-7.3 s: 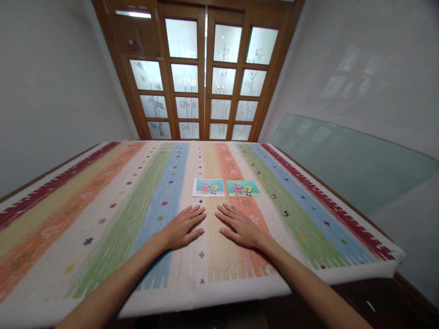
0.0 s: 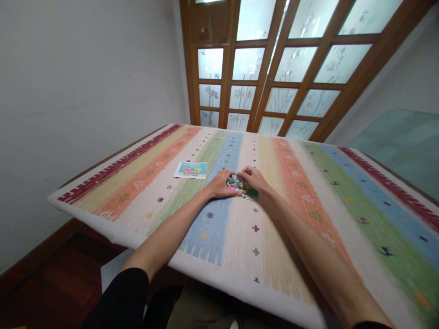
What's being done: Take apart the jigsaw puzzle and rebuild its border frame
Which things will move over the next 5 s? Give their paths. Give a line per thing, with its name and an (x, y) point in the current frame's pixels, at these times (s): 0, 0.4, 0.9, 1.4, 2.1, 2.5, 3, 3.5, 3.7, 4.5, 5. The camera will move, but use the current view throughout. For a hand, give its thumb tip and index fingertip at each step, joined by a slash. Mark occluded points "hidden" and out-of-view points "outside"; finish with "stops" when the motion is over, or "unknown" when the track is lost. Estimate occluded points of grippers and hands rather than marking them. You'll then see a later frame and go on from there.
small cartoon jigsaw puzzle: (237, 184) (236, 183) (231, 187) (227, 182) stops
left hand: (239, 196)/(236, 177) (239, 194)/(234, 175) (236, 183)/(228, 186) (226, 172)/(227, 174) (224, 169)/(226, 170) (227, 187)/(230, 178) (221, 172)/(228, 169) (219, 187)/(221, 183) (220, 183)/(222, 181) (219, 184)/(221, 181) (219, 178)/(223, 175)
right hand: (238, 174)/(242, 176) (237, 172)/(239, 175) (236, 170)/(238, 179) (232, 166)/(233, 175) (236, 168)/(229, 174) (233, 190)/(230, 181) (231, 175)/(230, 170) (236, 191)/(232, 183) (234, 187)/(232, 183) (238, 190)/(238, 185) (240, 187)/(239, 183)

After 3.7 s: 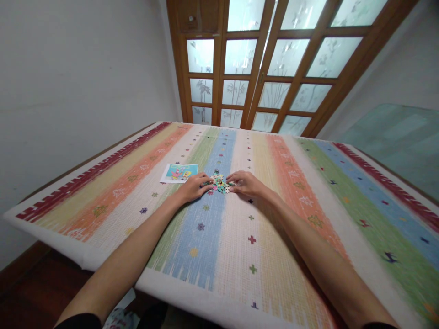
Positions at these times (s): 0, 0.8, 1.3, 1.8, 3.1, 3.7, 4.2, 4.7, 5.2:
left hand: (212, 187)/(215, 185) (211, 188)/(214, 184) (211, 182)/(216, 179) (213, 185)/(217, 180) (205, 181)/(208, 179) (201, 192)/(210, 185) (202, 195)/(207, 186) (208, 186)/(214, 178) (214, 184)/(215, 175)
right hand: (228, 191)/(225, 186) (232, 194)/(232, 188) (234, 190)/(233, 187) (235, 183)/(229, 183) (230, 193)/(228, 186) (228, 191)/(224, 184) (224, 185)/(221, 178) (215, 176)/(212, 170) (215, 177)/(213, 172)

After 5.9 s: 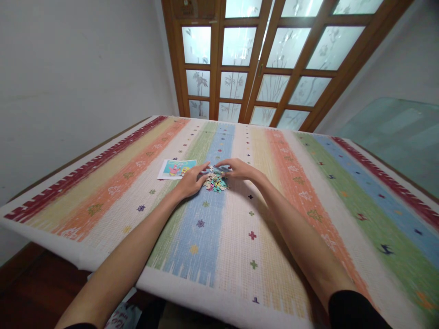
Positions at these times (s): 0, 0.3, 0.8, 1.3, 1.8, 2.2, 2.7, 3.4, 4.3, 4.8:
left hand: (207, 177)/(211, 163) (213, 187)/(215, 172) (209, 176)/(214, 173) (220, 189)/(215, 171) (228, 190)/(220, 169) (226, 181)/(221, 170) (223, 177)/(223, 169) (228, 188)/(224, 170) (212, 162)/(214, 157) (189, 179)/(189, 172)
right hand: (223, 176)/(214, 171) (223, 187)/(215, 177) (220, 174)/(216, 175) (227, 178)/(217, 177) (243, 174)/(230, 174) (258, 184)/(247, 185) (236, 189)/(229, 182) (234, 186)/(228, 174) (232, 186)/(227, 173) (211, 186)/(214, 171)

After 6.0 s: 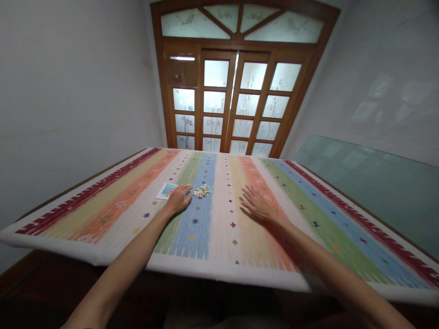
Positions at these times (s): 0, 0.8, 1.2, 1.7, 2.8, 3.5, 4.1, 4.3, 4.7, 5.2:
left hand: (192, 194)/(194, 191) (200, 197)/(200, 199) (197, 195)/(198, 200) (199, 187)/(199, 187) (196, 194)/(194, 195) (199, 196)/(198, 193) (203, 187)/(205, 188) (203, 188)/(203, 188) (202, 188)/(204, 188) (199, 186)/(199, 186)
right hand: (241, 203)/(239, 192) (250, 208)/(246, 197) (252, 209)/(246, 201) (252, 211)/(246, 202) (253, 211)/(247, 203) stops

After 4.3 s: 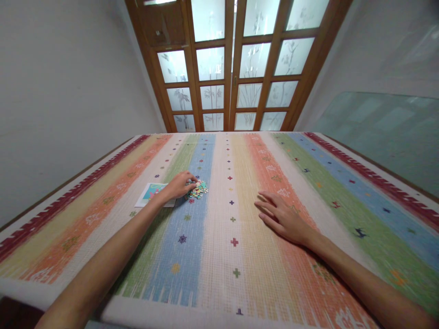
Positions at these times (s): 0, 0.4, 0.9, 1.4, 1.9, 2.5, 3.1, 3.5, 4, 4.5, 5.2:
left hand: (196, 185)/(197, 185) (195, 185)/(198, 184) (191, 183)/(191, 183) (188, 189)/(189, 190) (188, 188)/(191, 183) (184, 186)/(191, 182) (184, 184)/(189, 180) (185, 186)/(189, 182) (185, 186)/(186, 185) (184, 182)/(185, 183) (178, 182)/(186, 178)

